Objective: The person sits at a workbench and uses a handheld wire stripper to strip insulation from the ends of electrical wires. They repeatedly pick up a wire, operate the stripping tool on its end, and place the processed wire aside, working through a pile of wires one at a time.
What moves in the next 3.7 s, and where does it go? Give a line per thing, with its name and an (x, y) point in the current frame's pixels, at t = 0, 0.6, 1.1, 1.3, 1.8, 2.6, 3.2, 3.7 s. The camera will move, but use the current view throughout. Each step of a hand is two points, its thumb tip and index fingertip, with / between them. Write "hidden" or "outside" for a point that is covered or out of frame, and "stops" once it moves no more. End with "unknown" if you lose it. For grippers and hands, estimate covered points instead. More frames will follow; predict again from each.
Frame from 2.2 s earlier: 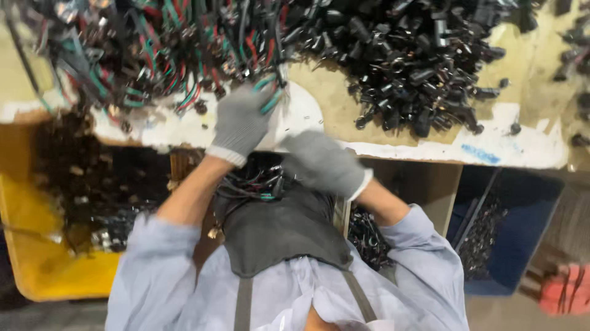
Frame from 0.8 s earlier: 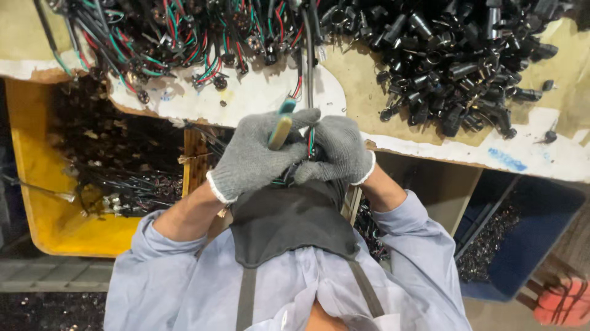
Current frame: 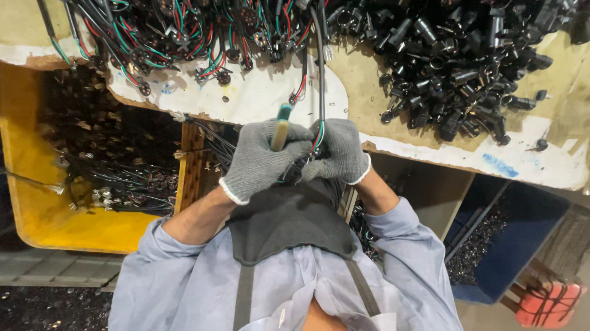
teal-handled pliers: (280, 127) (284, 220) (293, 95) (271, 97) (278, 92) (283, 123) (259, 180) (343, 256)
black cable with red and green wires: (321, 92) (271, 126) (268, 170) (261, 177) hidden hidden hidden hidden
black key switch barrel: (315, 154) (303, 161) (295, 165) (295, 163) (295, 163) hidden hidden hidden
black cable with red and green wires: (304, 64) (304, 64) (304, 62) (293, 62) (291, 61) (325, 86) (283, 110) (251, 166)
left hand: (306, 148)/(306, 137) (302, 239)/(311, 230) (301, 105)/(294, 93) (281, 107)/(282, 101) (290, 112)/(285, 91) (310, 140)/(313, 121) (310, 202)/(313, 199) (352, 256)/(348, 251)
right hand: (301, 177)/(312, 140) (291, 198)/(290, 178) (292, 194)/(295, 176) (298, 199)/(302, 179) (392, 34)/(391, 30) (294, 176)/(307, 131) (290, 174)/(293, 164) (277, 201)/(282, 182)

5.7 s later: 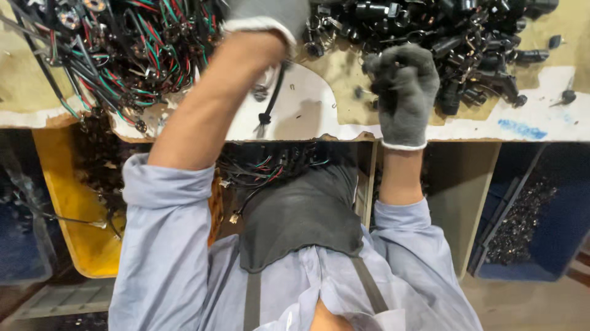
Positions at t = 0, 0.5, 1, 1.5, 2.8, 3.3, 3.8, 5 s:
teal-handled pliers: hidden (259, 90) (272, 109) (299, 94) (294, 174) (352, 287) (279, 81) (279, 102)
black cable with red and green wires: hidden hidden (293, 75) (276, 55) (292, 114) (281, 143) (267, 182) hidden
black key switch barrel: (392, 72) (342, 100) hidden hidden hidden hidden hidden hidden
black cable with red and green wires: hidden hidden hidden hidden hidden hidden (291, 52) (283, 66)
left hand: (306, 6)/(290, 0) (271, 85)/(266, 78) (286, 123)/(273, 121) (287, 100)/(282, 96) (318, 202)/(321, 190) (356, 260)/(358, 241) (295, 92)/(271, 98) (293, 121)/(280, 104)
right hand: (408, 63)/(402, 52) (337, 98)/(337, 95) (371, 16)/(381, 19) (378, 38)/(376, 35) (318, 186)/(314, 150) (311, 206)/(297, 181) (295, 163)/(294, 147) (368, 114)/(349, 95)

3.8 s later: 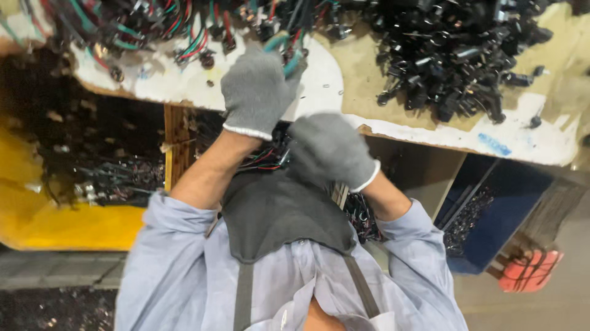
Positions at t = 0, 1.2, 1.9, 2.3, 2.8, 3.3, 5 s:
teal-handled pliers: (284, 53) (278, 77) (284, 108) (285, 222) (297, 61) (297, 93) (314, 53)
black cable with red and green wires: (302, 23) (289, 37) (298, 61) (263, 103) (254, 162) (263, 163) hidden
black key switch barrel: hidden (386, 88) (310, 133) hidden hidden hidden hidden
black cable with red and green wires: hidden hidden hidden hidden (275, 24) (273, 47) (208, 146)
left hand: (299, 69)/(271, 70) (290, 100)/(278, 79) (301, 117)/(313, 88) (313, 222)/(313, 219) (281, 71)/(277, 69) (290, 100)/(286, 90) (344, 95)/(312, 80)
right hand: (291, 147)/(293, 130) (388, 109)/(371, 84) (287, 152)/(297, 120) (287, 180)/(282, 159) (289, 171)/(284, 157) unknown

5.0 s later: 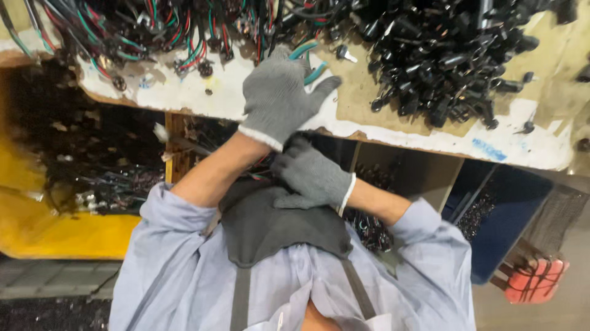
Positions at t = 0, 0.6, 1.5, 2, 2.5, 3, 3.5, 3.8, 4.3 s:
teal-handled pliers: (308, 63) (282, 96) (254, 104) (207, 117) (186, 151) (327, 169) (273, 81) (278, 80) (290, 63)
black cable with red and green wires: hidden (295, 64) (301, 88) (311, 95) (295, 112) (178, 136) (258, 176) hidden hidden
black key switch barrel: hidden hidden (323, 143) (314, 153) (304, 171) (299, 172) (294, 172) hidden hidden
black cable with red and green wires: hidden hidden hidden hidden hidden hidden (266, 54) (263, 52) (320, 48)
left hand: (338, 102)/(307, 88) (286, 105)/(281, 99) (290, 130)/(293, 109) (267, 135)/(270, 121) (259, 177)/(256, 164) (345, 179)/(333, 171) (285, 96)/(280, 90) (283, 97)/(280, 86) (292, 81)/(297, 60)
right hand: (275, 200)/(282, 173) (391, 27)/(401, 15) (296, 156)/(314, 128) (290, 170)/(305, 144) (285, 188)/(295, 165) (280, 199)/(277, 174) (294, 210)/(288, 186) (348, 172)/(359, 149) (377, 142)/(397, 125)

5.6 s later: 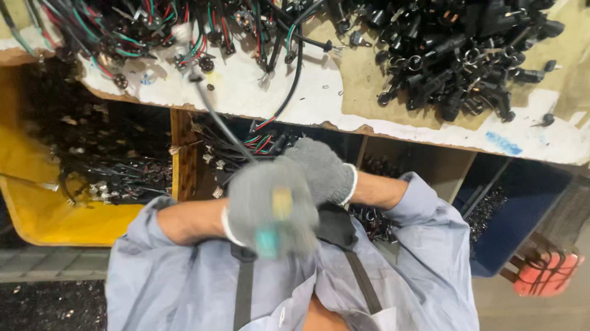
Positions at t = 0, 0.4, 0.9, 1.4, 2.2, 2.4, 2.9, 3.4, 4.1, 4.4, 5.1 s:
teal-handled pliers: (275, 221) (255, 127) (249, 97) (263, 106) (266, 109) (282, 122) (250, 210) (232, 56) (135, 57) (87, 225) (276, 105)
black cable with red and green wires: (294, 83) (290, 86) (292, 68) (301, 70) (313, 87) (327, 88) (297, 103) (237, 172) (237, 172) hidden hidden
black key switch barrel: hidden hidden hidden hidden (322, 140) (322, 148) (302, 163) (283, 177) (283, 177) hidden hidden
black cable with red and green wires: hidden hidden hidden hidden hidden hidden (308, 11) (299, 20) (251, 52) (172, 57) hidden
left hand: (309, 234)/(326, 212) (270, 127)/(261, 114) (256, 105)/(259, 95) (255, 115)/(268, 102) (298, 137)/(300, 113) (310, 141)/(313, 116) (300, 210)/(309, 194) (258, 70)/(236, 61) (199, 65)/(192, 54) (165, 110)/(147, 95) (269, 118)/(277, 109)
right hand: (280, 199)/(276, 176) (307, 163)/(309, 146) (319, 28)/(334, 15) (335, 29)/(338, 6) (297, 170)/(315, 124) (297, 173)/(312, 126) (289, 179)/(297, 165) (312, 144)/(318, 130) (344, 208)/(352, 185) (207, 211)/(193, 194) (306, 6)/outside

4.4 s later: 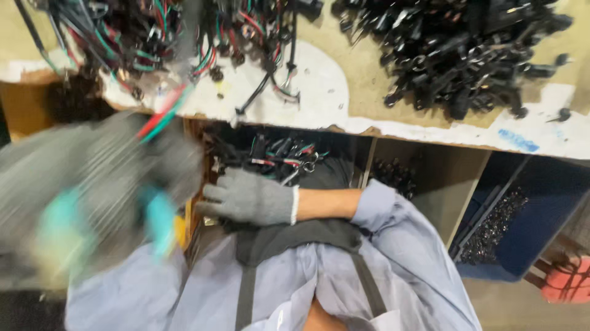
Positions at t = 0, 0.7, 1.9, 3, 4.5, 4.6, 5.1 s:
teal-handled pliers: (109, 225) (284, 112) (153, 150) hidden (267, 105) (280, 123) (209, 115)
black cable with red and green wires: hidden (295, 63) (320, 95) (282, 170) hidden hidden hidden
black cable with red and green wires: hidden hidden hidden hidden (309, 83) (315, 92) (338, 93)
left hand: (178, 117)/(162, 102) (277, 125)/(285, 116) (256, 150)/(256, 126) (168, 41)/(161, 41) (295, 131)/(300, 105) (306, 145)/(312, 119) (290, 131)/(288, 112)
right hand: (220, 217)/(206, 200) (310, 16)/outside (292, 172)/(314, 155) (357, 136)/(367, 121) (311, 156)/(331, 134) (306, 170)/(327, 135) (306, 174)/(321, 145)

